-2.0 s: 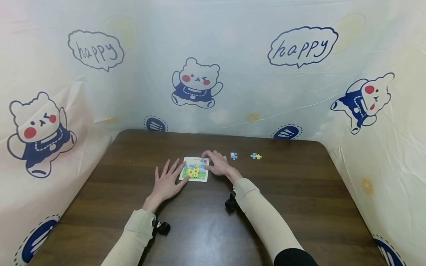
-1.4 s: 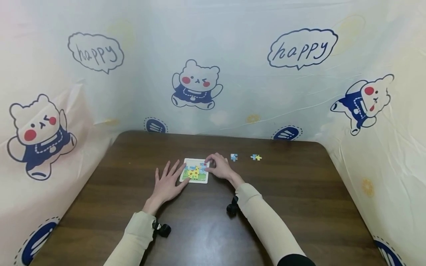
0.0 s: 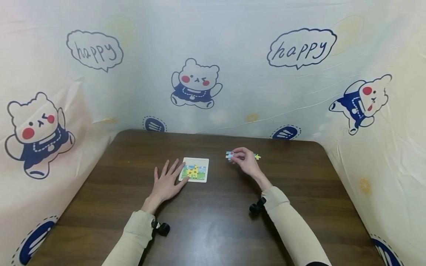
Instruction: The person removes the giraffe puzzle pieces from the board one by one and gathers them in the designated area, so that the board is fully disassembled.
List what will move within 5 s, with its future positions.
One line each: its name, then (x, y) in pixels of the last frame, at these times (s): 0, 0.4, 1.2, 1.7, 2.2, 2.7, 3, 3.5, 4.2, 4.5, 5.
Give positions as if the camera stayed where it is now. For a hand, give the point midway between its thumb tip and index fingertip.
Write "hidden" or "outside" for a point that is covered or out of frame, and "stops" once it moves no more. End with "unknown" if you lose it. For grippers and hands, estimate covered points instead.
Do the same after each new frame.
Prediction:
blue corner puzzle piece with red spot: (230, 156) (250, 153) (267, 156) (276, 157) stops
right hand: (226, 155) (247, 153) unknown

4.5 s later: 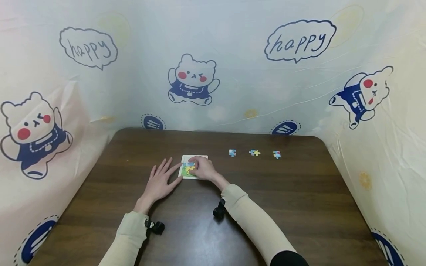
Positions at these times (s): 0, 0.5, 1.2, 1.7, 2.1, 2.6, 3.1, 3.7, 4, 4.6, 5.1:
blue, green and yellow edge puzzle piece: (186, 166) (187, 166) (187, 166) (187, 166) (187, 165) (188, 165) (188, 165) (188, 166) (189, 162) (199, 160) (220, 160)
right hand: (182, 167) (182, 167) (183, 167) (182, 168) (182, 167) (181, 166) (182, 166) (181, 167) (184, 163) (195, 158) (215, 159)

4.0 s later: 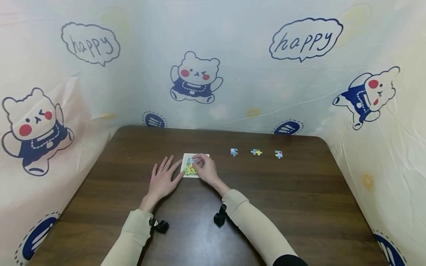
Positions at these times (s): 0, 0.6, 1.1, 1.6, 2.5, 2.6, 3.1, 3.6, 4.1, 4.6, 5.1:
blue, green and yellow edge puzzle piece: (190, 161) (201, 159) (222, 159) (233, 161) (236, 164) stops
right hand: (186, 162) (197, 157) (217, 158) (228, 159) (232, 162) (232, 162) (231, 161) (212, 163) (195, 163) (189, 165) (190, 166)

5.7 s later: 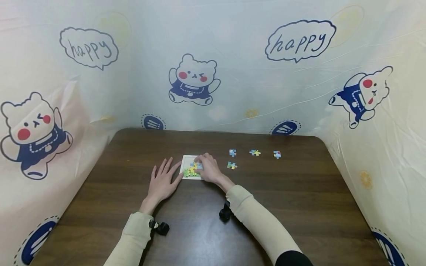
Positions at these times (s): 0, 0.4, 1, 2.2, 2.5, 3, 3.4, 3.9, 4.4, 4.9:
yellow and blue giraffe center puzzle piece: (194, 167) (194, 166) (194, 166) (196, 165) (209, 164) (239, 167) (254, 168) stops
right hand: (188, 166) (188, 165) (187, 167) (189, 166) (204, 165) (234, 170) (249, 171) (253, 170) (252, 170) (232, 167)

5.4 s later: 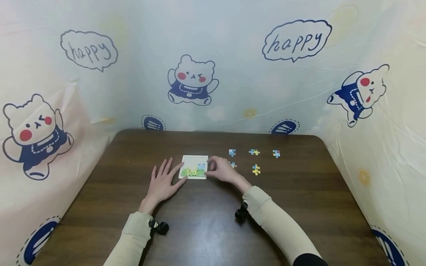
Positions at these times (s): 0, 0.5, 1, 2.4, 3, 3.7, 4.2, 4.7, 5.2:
light blue edge puzzle piece: (201, 167) (201, 167) (201, 166) (191, 169) (191, 169) (191, 169) (193, 167) stops
right hand: (200, 168) (197, 168) (197, 168) (195, 169) (189, 172) (189, 170) (191, 168) (188, 168) (187, 169)

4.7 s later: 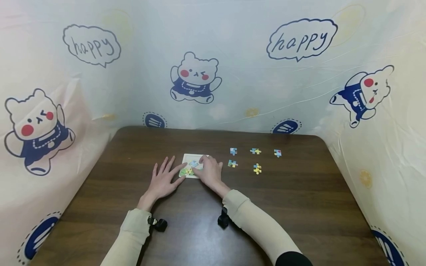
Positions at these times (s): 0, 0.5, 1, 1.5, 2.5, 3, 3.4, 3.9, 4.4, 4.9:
light blue edge puzzle piece: (194, 164) (194, 164) (195, 163) (195, 164) (195, 163) (204, 158) (237, 158) (272, 165) (278, 167) (276, 168)
right hand: (190, 166) (189, 167) (189, 166) (189, 166) (189, 163) (201, 156) (235, 157) (269, 163) (276, 165) (275, 164)

